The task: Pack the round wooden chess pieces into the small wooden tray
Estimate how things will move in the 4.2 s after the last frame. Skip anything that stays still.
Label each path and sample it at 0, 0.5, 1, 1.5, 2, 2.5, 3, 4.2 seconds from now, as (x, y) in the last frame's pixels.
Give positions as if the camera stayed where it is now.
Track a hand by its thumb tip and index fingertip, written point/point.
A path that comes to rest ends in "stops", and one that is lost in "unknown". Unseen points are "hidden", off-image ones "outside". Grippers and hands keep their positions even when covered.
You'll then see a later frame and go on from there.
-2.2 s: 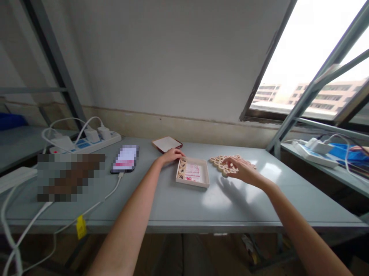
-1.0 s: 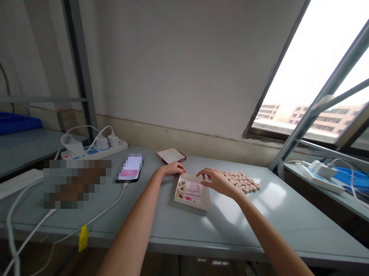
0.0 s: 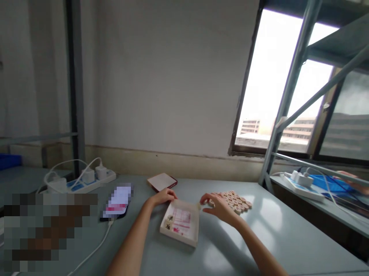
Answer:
round wooden chess piece: hidden (189, 212) (202, 203) (204, 202) hidden hidden hidden hidden
round wooden chess piece: (170, 219) (170, 219) (170, 219) (170, 219) (170, 219) (167, 221) (200, 212) hidden
right hand: (203, 209)/(201, 204) (189, 214)/(187, 210) (201, 204)/(201, 200) (210, 206)/(210, 205) (189, 219)/(186, 214) (175, 224)/(171, 219) (207, 212)/(206, 208) (191, 222)/(185, 218)

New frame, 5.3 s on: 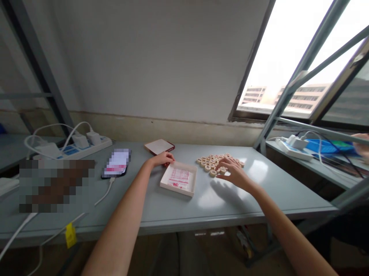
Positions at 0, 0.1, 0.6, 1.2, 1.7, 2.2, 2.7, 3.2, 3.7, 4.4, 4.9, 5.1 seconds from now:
small square wooden tray: (179, 179) (179, 178) (179, 179) (183, 175) (183, 176) (183, 176) (186, 176) stops
folded pink-printed chessboard sheet: (180, 178) (180, 178) (179, 177) (211, 182) (210, 184) (183, 166) (182, 176) stops
round wooden chess piece: hidden hidden hidden hidden hidden hidden hidden (212, 173) (212, 174) (179, 163) (176, 165) (176, 165)
left hand: (174, 162)/(174, 162) (174, 162)/(174, 162) (175, 162)/(174, 162) (174, 159)/(174, 160) (170, 145)/(171, 151) (177, 148)/(179, 154) (182, 170)/(184, 162) (183, 165)/(183, 163) (178, 164)/(179, 160) (180, 160)/(178, 162) (181, 165)/(179, 163) (180, 166)/(178, 163)
right hand: (217, 174)/(216, 171) (216, 174)/(216, 174) (181, 177)/(178, 170) (213, 178)/(212, 172) (216, 185)/(211, 175) (190, 168)/(187, 158) (204, 169)/(202, 165) (215, 173)/(212, 170) (214, 174)/(213, 171) (185, 163)/(183, 159) (210, 168)/(206, 164) (210, 169)/(207, 165)

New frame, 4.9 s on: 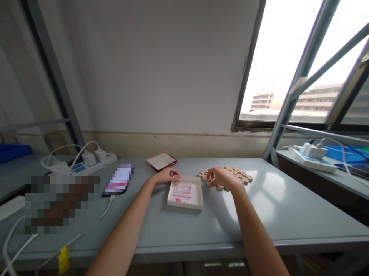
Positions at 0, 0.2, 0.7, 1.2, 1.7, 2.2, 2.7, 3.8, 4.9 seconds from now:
small square wooden tray: (186, 192) (186, 193) (186, 195) (186, 193) (186, 195) (187, 195) (183, 194) (185, 193) (193, 189)
round wooden chess piece: (210, 182) (210, 182) (184, 182) hidden hidden hidden hidden (188, 181) (188, 181)
round wooden chess piece: hidden hidden hidden (208, 180) (200, 180) (189, 185) hidden (194, 182) (194, 182)
left hand: (181, 181)/(180, 179) (181, 182)/(180, 179) (182, 178)/(181, 179) (186, 183)/(182, 178) (185, 184)/(182, 179) (185, 183)/(182, 178) (188, 180)/(185, 176) (187, 175)/(185, 178) (182, 175)/(182, 176)
right hand: (212, 184)/(208, 180) (213, 185)/(210, 181) (187, 183)/(185, 179) (209, 180)/(208, 176) (202, 180)/(201, 177) (194, 180)/(192, 178) (204, 175)/(201, 172) (202, 175)/(200, 173) (189, 180)/(186, 175)

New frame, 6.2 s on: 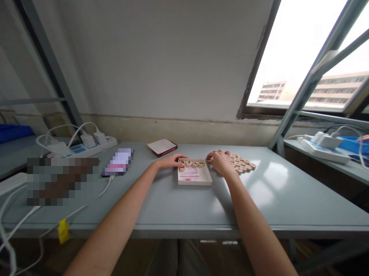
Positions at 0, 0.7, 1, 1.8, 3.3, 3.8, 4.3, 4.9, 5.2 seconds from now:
round wooden chess piece: (209, 160) (189, 168) (188, 169) hidden hidden hidden hidden (188, 166) (188, 166)
round wooden chess piece: hidden (215, 169) (215, 167) (196, 166) (194, 170) (194, 170) (194, 169) stops
round wooden chess piece: hidden hidden hidden hidden hidden hidden hidden (216, 162) (192, 163)
left hand: (185, 167)/(189, 159) (189, 165)/(188, 160) (190, 166)/(188, 161) (189, 166)/(188, 160) (195, 168)/(190, 161) (195, 168)/(191, 161) (195, 168)/(191, 161) (184, 158)/(183, 160) (184, 159)/(181, 159)
right hand: (210, 158)/(208, 159) (212, 161)/(209, 159) (215, 166)/(214, 166) (197, 168)/(193, 168) unknown

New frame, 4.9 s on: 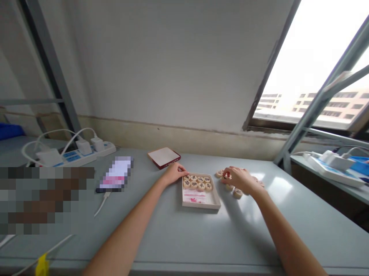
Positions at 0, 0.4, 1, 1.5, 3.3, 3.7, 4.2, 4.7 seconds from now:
round wooden chess piece: (225, 180) (201, 183) (187, 190) (187, 190) hidden hidden hidden hidden
round wooden chess piece: hidden hidden (230, 185) (195, 190) hidden hidden hidden hidden
left hand: (189, 173)/(187, 174) (189, 173)/(185, 173) (193, 193)/(192, 173) (192, 183)/(192, 173) (204, 188)/(197, 173) stops
right hand: (224, 178)/(225, 178) (203, 184)/(201, 180) (231, 186)/(229, 185) (195, 194)/(189, 190) unknown

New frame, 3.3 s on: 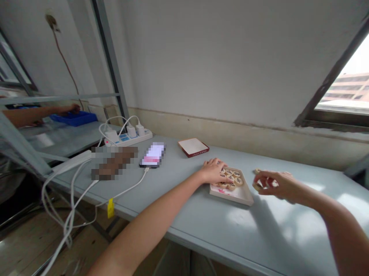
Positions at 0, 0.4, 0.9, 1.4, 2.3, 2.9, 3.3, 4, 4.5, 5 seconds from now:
round wooden chess piece: hidden hidden hidden hidden (267, 179) (217, 188) stops
round wooden chess piece: hidden hidden hidden hidden hidden hidden (276, 186) (225, 188) stops
left hand: (234, 182)/(227, 167) (233, 180)/(227, 167) (234, 181)/(227, 167) (235, 181)/(228, 167) (221, 182)/(221, 162) (221, 176)/(221, 164) (223, 194)/(224, 162) (226, 182)/(224, 165) (225, 183)/(224, 164) (224, 190)/(224, 163)

